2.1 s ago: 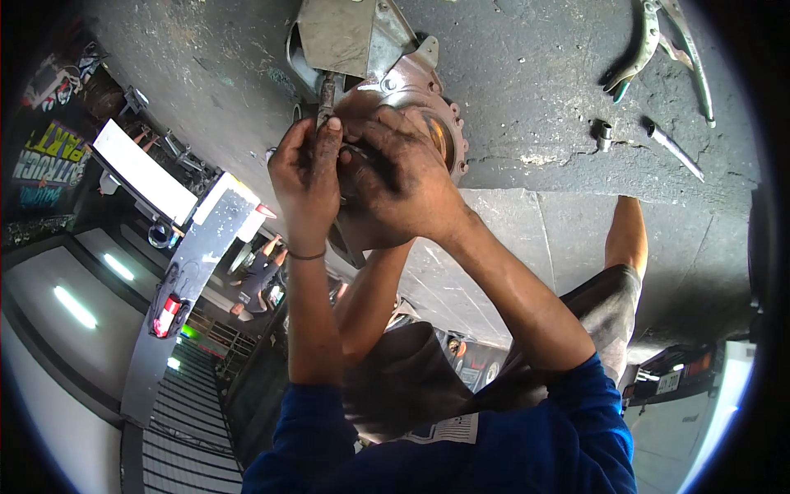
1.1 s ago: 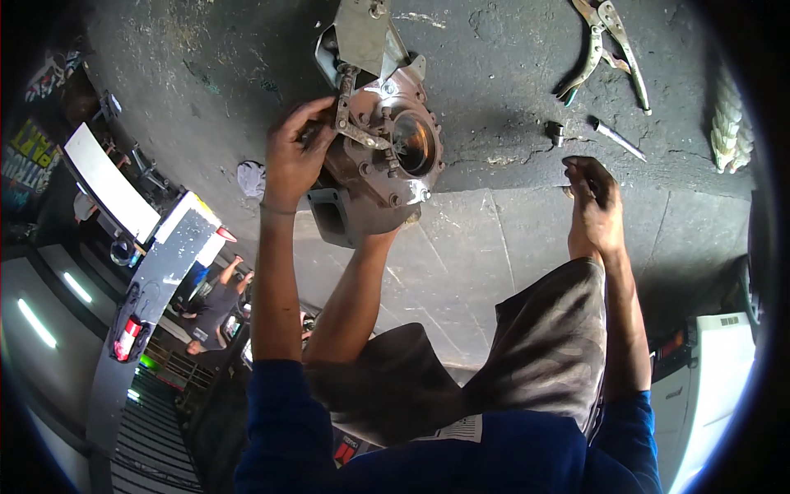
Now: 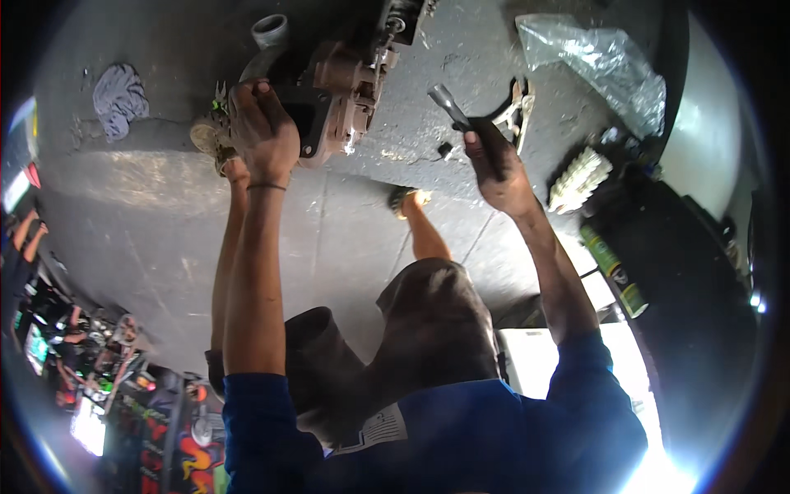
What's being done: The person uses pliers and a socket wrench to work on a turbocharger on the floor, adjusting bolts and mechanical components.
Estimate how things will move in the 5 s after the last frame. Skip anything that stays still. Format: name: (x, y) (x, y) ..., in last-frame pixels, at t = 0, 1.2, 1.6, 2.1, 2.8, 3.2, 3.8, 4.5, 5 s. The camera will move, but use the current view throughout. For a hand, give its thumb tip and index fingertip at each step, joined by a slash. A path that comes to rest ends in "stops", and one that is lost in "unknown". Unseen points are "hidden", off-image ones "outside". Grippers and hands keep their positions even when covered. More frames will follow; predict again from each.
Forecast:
steel socket wrench: (453, 111) (396, 56) (400, 48) (397, 57) (505, 177) (500, 164) stops
left hand: (256, 89)/(256, 91) (246, 91)/(243, 89) (241, 99)/(240, 94) (233, 109)/(232, 102) (277, 58)/(285, 57) (370, 47)/(341, 44) (373, 48)/(360, 51) (349, 34)/(357, 29) (339, 37)/(346, 27)
right hand: (463, 134)/(456, 132) (413, 79)/(432, 71) (411, 70)/(434, 66) (406, 83)/(432, 79) (505, 190)/(510, 195) (495, 174)/(506, 163) (376, 56)/(369, 49) (381, 77)/(370, 78) (370, 52)/(362, 60)

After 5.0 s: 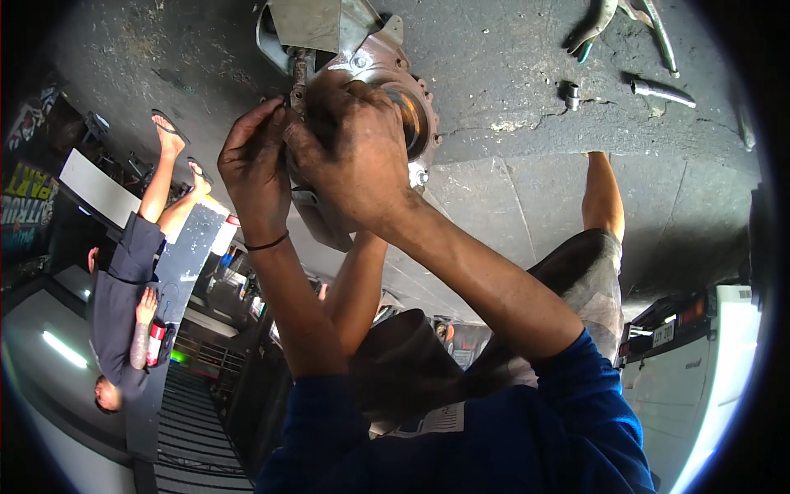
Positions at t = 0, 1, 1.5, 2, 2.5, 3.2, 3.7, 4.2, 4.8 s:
left hand: (276, 121)/(273, 100) (283, 118)/(281, 98) (281, 113)/(281, 98) (282, 111)/(287, 107) (293, 110)/(292, 98) (293, 122)/(288, 85) (287, 108)/(283, 92) (319, 101)/(296, 72) (298, 80)/(286, 56)
right hand: (293, 129)/(315, 117) (296, 126)/(321, 113) (295, 114)/(316, 110) (306, 118)/(314, 115) (314, 112)/(319, 109) (315, 106)/(324, 106) (307, 109)/(318, 103) (298, 96)/(331, 93) (662, 36)/(677, 22)

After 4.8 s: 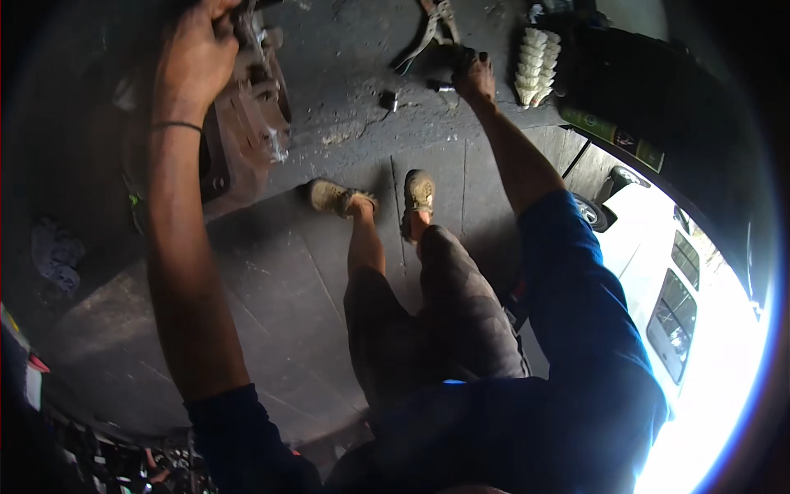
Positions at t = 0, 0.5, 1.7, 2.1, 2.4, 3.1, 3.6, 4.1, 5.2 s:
steel socket wrench: (447, 86) (447, 95) outside outside outside outside outside outside outside
left hand: (221, 26)/(232, 1) (208, 35)/(218, 18) (227, 25)/(227, 10) (222, 40)/(224, 21) (219, 64)/(228, 20) (228, 57)/(234, 23) (224, 56)/(236, 23) (221, 21)/(218, 13) (221, 28)/(222, 9)
right hand: (454, 61)/(466, 51) (441, 100)/(446, 73) (357, 22)/(369, 26) (258, 28)/(280, 40) (237, 32)/(250, 44) (249, 38)/(257, 44) (305, 36)/(298, 46) (242, 30)/(245, 28) (242, 25)/(252, 26)

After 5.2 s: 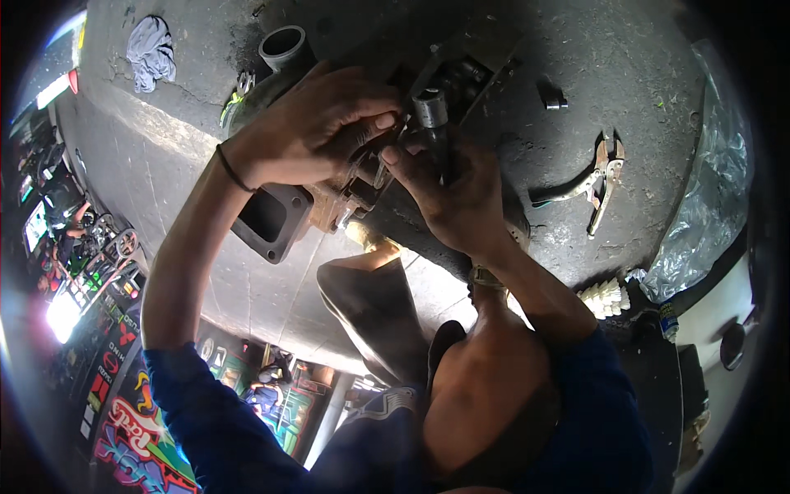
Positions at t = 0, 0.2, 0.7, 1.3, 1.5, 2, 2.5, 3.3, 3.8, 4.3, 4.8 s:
steel socket wrench: (436, 131) (430, 134) (432, 131) (484, 186) (475, 192) (508, 186) (526, 216) (557, 185) (544, 184) (481, 214) (342, 256)
left hand: (379, 123)/(397, 101) (356, 120)/(359, 108) (342, 155)/(349, 129) (385, 188)/(381, 150) (384, 193)/(386, 155) (370, 144)/(369, 122) (369, 150)/(353, 149) (342, 143)/(333, 137) (374, 139)/(355, 135) (371, 183)/(351, 141) (244, 200)/(232, 187)
right hand: (388, 157)/(402, 153) (389, 163)/(402, 154) (394, 155)/(404, 160) (462, 205)/(470, 181) (465, 212)/(465, 190) (510, 219)/(506, 210) (530, 241)/(524, 223) (565, 195)/(551, 185) (545, 212)/(549, 193) (486, 253)/(494, 231) (373, 312)/(401, 272)

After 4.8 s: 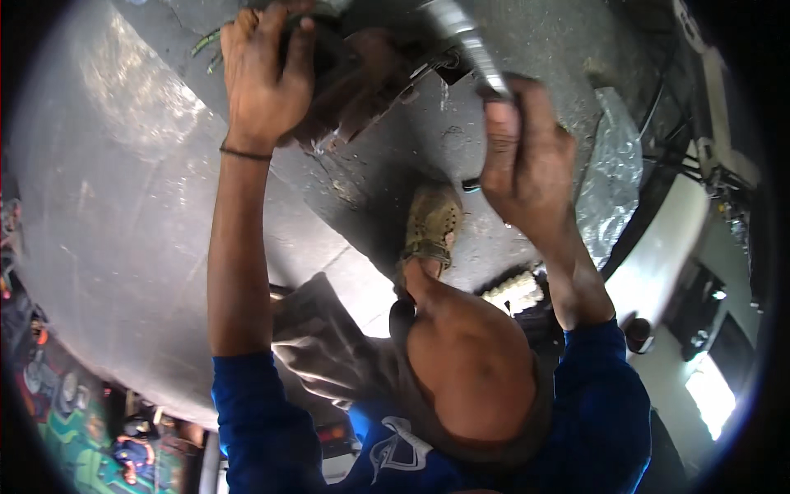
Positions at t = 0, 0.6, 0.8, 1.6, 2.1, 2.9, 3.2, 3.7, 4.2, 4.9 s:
steel socket wrench: (475, 52) (469, 53) (574, 94) (450, 72) (498, 184) (486, 216) (494, 230) (477, 270) (464, 265) (483, 225)
left hand: (315, 27)/(318, 9) (290, 33)/(287, 13) (293, 28)/(291, 11) (299, 29)/(289, 6) (444, 69)/(428, 54) (423, 79)/(420, 60) (433, 79)/(426, 53) (433, 58)/(413, 43) (424, 50)/(407, 39) (402, 84)/(402, 50)
right hand: (488, 101)/(492, 93) (473, 92)/(491, 103) (478, 95)/(490, 104) (471, 106)/(481, 104) (501, 201)/(503, 206) (491, 230)/(491, 237) (496, 245)/(493, 253) (474, 281)/(471, 283) (459, 287)/(466, 277) (478, 237)/(478, 233)

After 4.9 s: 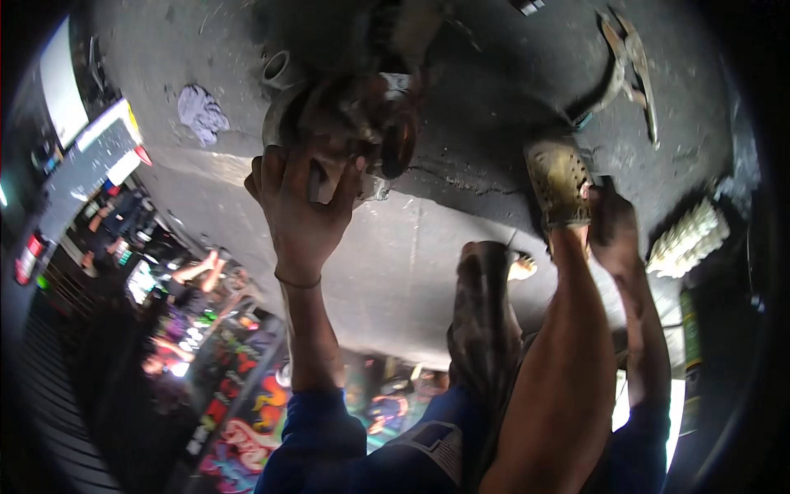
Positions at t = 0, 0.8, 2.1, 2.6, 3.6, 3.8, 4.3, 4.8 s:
steel socket wrench: (586, 187) (258, 161) (340, 83) (533, 79) (632, 164) (635, 163) (614, 159) hidden
left hand: (349, 158)/(314, 143) (260, 172)/(248, 163) (269, 169)/(255, 159) (284, 153)/(265, 142) (374, 111)/(353, 100) (378, 110)/(355, 97) (375, 108)/(350, 95) (385, 117)/(359, 98)
right hand: (592, 197)/(594, 188) (346, 192)/(380, 166) (397, 126)/(429, 106) (540, 121)/(551, 117) (635, 186)/(639, 203) (639, 188)/(646, 203) (635, 167)/(640, 163) (411, 95)/(412, 109)

